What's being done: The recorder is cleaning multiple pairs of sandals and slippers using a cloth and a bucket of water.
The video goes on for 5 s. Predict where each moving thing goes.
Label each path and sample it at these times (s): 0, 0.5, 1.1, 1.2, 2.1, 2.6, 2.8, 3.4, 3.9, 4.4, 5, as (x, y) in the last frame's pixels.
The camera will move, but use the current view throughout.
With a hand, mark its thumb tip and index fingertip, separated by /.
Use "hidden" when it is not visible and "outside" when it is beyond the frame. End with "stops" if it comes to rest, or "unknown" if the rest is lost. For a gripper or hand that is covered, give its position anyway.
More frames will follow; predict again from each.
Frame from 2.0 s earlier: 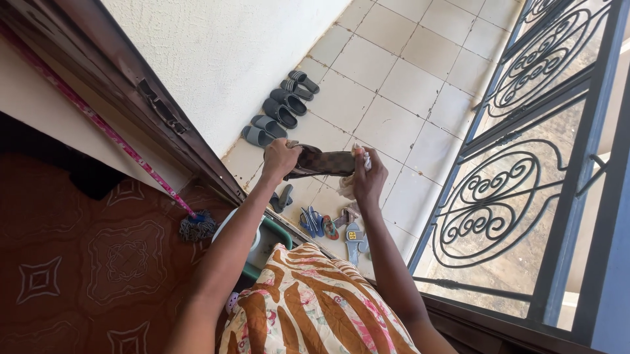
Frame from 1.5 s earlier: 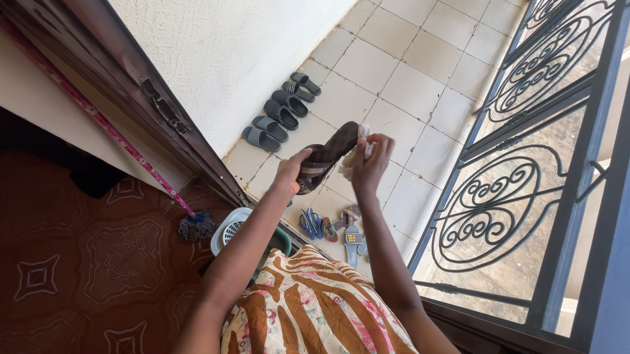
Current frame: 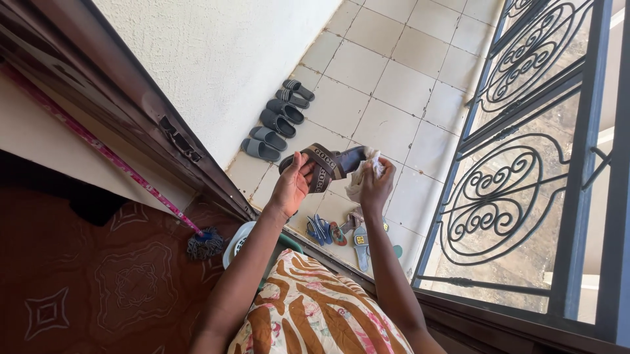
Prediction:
brown cross-strap sandal: (325, 165) (333, 172) (321, 189) (322, 189) (330, 174) (319, 189) (312, 194) (321, 183) (286, 167) (283, 188) (292, 176)
white cleaning cloth: (363, 174) (371, 171) (368, 188) (346, 194) (336, 216) (352, 188) (335, 191) (369, 182) (339, 195) (382, 226) (337, 218)
left hand: (293, 153)/(318, 152) (326, 175)/(331, 160) (322, 177)/(323, 176) (328, 184)/(320, 185) (320, 191)/(310, 167) (311, 179)/(315, 169) (317, 181)/(318, 169) (305, 170)/(311, 157) (266, 161)/(271, 152) (273, 181)/(276, 173) (282, 168)/(285, 161)
right hand: (369, 164)/(379, 160) (377, 170)/(384, 161) (369, 175)/(376, 159) (337, 197)/(343, 169) (342, 195)/(343, 186) (350, 186)/(357, 172) (331, 200)/(330, 183) (376, 165)/(384, 163) (348, 178)/(352, 182) (386, 205)/(392, 205) (316, 222)/(329, 206)

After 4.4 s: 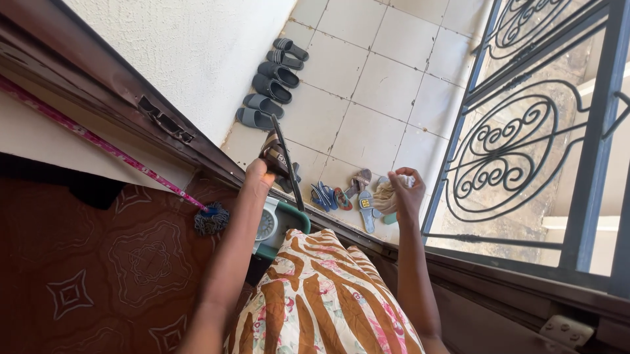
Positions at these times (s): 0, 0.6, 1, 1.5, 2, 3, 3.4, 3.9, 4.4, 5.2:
brown cross-strap sandal: (282, 160) (289, 148) (301, 143) (308, 124) (325, 66) (279, 47) (290, 95) (266, 137) (244, 140) (241, 140)
white cleaning cloth: (388, 195) (339, 191) (347, 181) (349, 164) (357, 93) (321, 55) (319, 97) (290, 140) (269, 147) (300, 151)
left hand: (270, 154)/(273, 146) (278, 140)/(280, 132) (290, 125)/(285, 123) (294, 110)/(291, 108) (277, 87)/(277, 86) (276, 89)/(272, 92) (318, 126)/(314, 128) (298, 136)/(295, 138) (288, 139)/(284, 140) (320, 173)/(320, 173)
right hand: (391, 173)/(397, 173) (318, 197)/(330, 179) (335, 168)/(336, 159) (334, 144)/(336, 142) (349, 74)/(349, 75) (308, 42)/(304, 45) (305, 91)/(304, 93) (279, 135)/(278, 134) (259, 142)/(258, 140) (288, 153)/(284, 149)

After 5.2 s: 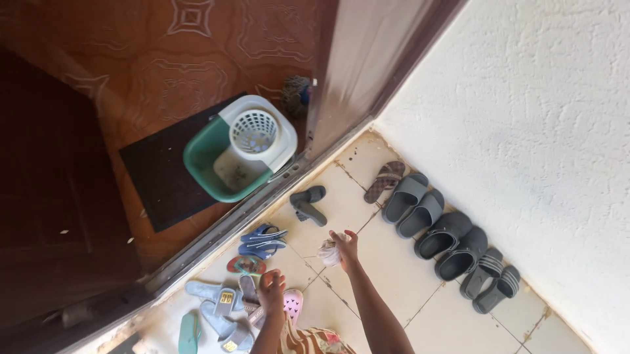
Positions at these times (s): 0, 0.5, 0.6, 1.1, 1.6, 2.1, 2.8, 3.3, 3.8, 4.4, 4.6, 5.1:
brown cross-strap sandal: (251, 296) (251, 296) (251, 296) (244, 311) (251, 302) (217, 321) outside outside outside hidden hidden hidden
white cleaning cloth: (330, 252) (288, 299) (277, 308) (256, 325) (255, 342) outside hidden hidden hidden hidden hidden hidden
left hand: (277, 269)/(279, 269) (208, 348)/(208, 344) outside outside outside outside outside unknown
right hand: (332, 230)/(343, 228) (277, 291)/(292, 267) (267, 303)/(278, 276) (250, 328)/(241, 311) (247, 343)/(242, 334) outside unknown

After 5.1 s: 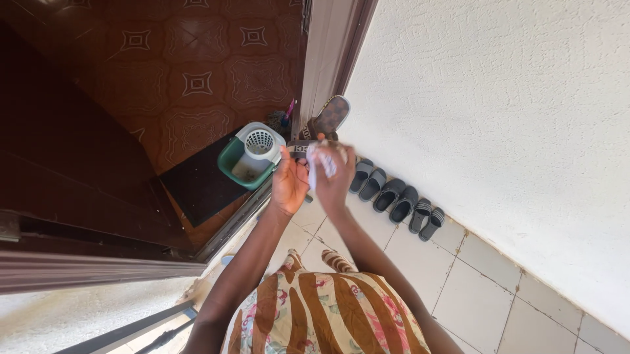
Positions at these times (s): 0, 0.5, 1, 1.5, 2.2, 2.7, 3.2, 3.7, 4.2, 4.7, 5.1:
brown cross-strap sandal: (315, 133) (313, 128) (339, 134) (314, 158) (276, 107) (299, 54) (289, 54) outside outside outside outside
white cleaning cloth: (319, 162) (313, 164) (346, 146) (370, 128) (325, 126) (336, 90) (310, 78) (238, 7) outside outside outside
left hand: (280, 150)/(303, 142) (282, 153)/(295, 144) (313, 156)/(325, 142) (286, 168)/(298, 151) (277, 97)/(277, 98) (309, 51)/(297, 44) (292, 61)/(291, 61) outside outside outside outside
right hand: (317, 155)/(323, 149) (312, 157)/(316, 153) (348, 139)/(353, 139) (386, 101)/(378, 102) (319, 109)/(320, 110) (326, 84)/(330, 75) (304, 68)/(313, 64) outside outside outside outside

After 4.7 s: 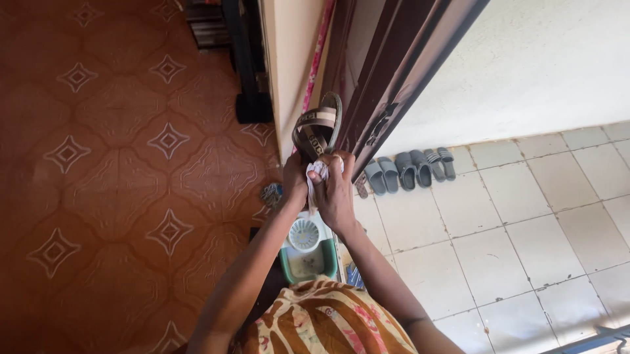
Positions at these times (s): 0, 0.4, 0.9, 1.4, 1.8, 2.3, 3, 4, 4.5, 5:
brown cross-strap sandal: (319, 136) (401, 131) (451, 159) (422, 210) (409, 266) (463, 267) (436, 289) (404, 281) (405, 282) (402, 275)
white cleaning cloth: (318, 175) (408, 166) (426, 187) (398, 218) (451, 288) (462, 283) (484, 315) (445, 295) (451, 289) (484, 319)
left hand: (308, 156)/(315, 153) (377, 151)/(382, 143) (434, 170)/(431, 174) (400, 217)/(403, 224) (400, 259)/(396, 264) (438, 260)/(439, 265) (411, 263)/(421, 261) (384, 276)/(411, 267) (387, 274)/(417, 269) (383, 293)/(393, 291)
right hand: (309, 173)/(320, 159) (417, 152)/(426, 143) (417, 179)/(431, 177) (405, 214)/(417, 221) (474, 281)/(485, 294) (476, 278)/(490, 286) (475, 295)/(496, 301) (448, 285)/(471, 292) (460, 277)/(474, 276) (520, 330)/(530, 340)

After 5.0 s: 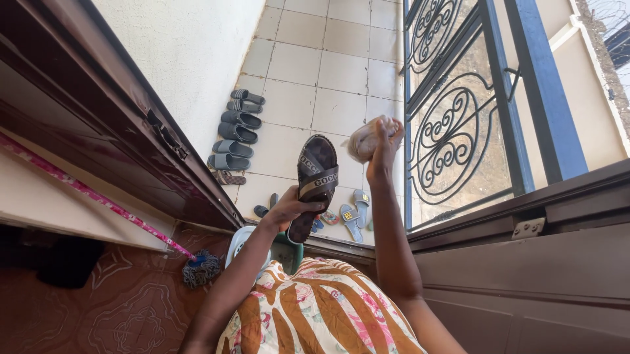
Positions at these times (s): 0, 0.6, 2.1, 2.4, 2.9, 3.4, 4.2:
brown cross-strap sandal: (315, 184) (305, 174) (298, 141) (287, 143) (298, 152) (312, 165) (305, 190)
white cleaning cloth: (366, 141) (354, 135) (328, 176) (309, 187) (309, 157) (320, 160) (311, 157)
left hand: (323, 207)/(324, 197) (318, 190)/(317, 186) (291, 148)/(306, 157) (283, 150)/(296, 152) (316, 186)/(316, 179) (318, 197)/(316, 190) (317, 211)/(317, 205)
right hand: (380, 121)/(388, 119) (355, 128)/(362, 119) (300, 180)/(299, 151) (325, 183)/(324, 164) (309, 175)/(307, 141) (325, 155)/(322, 148) (305, 154)/(310, 141)

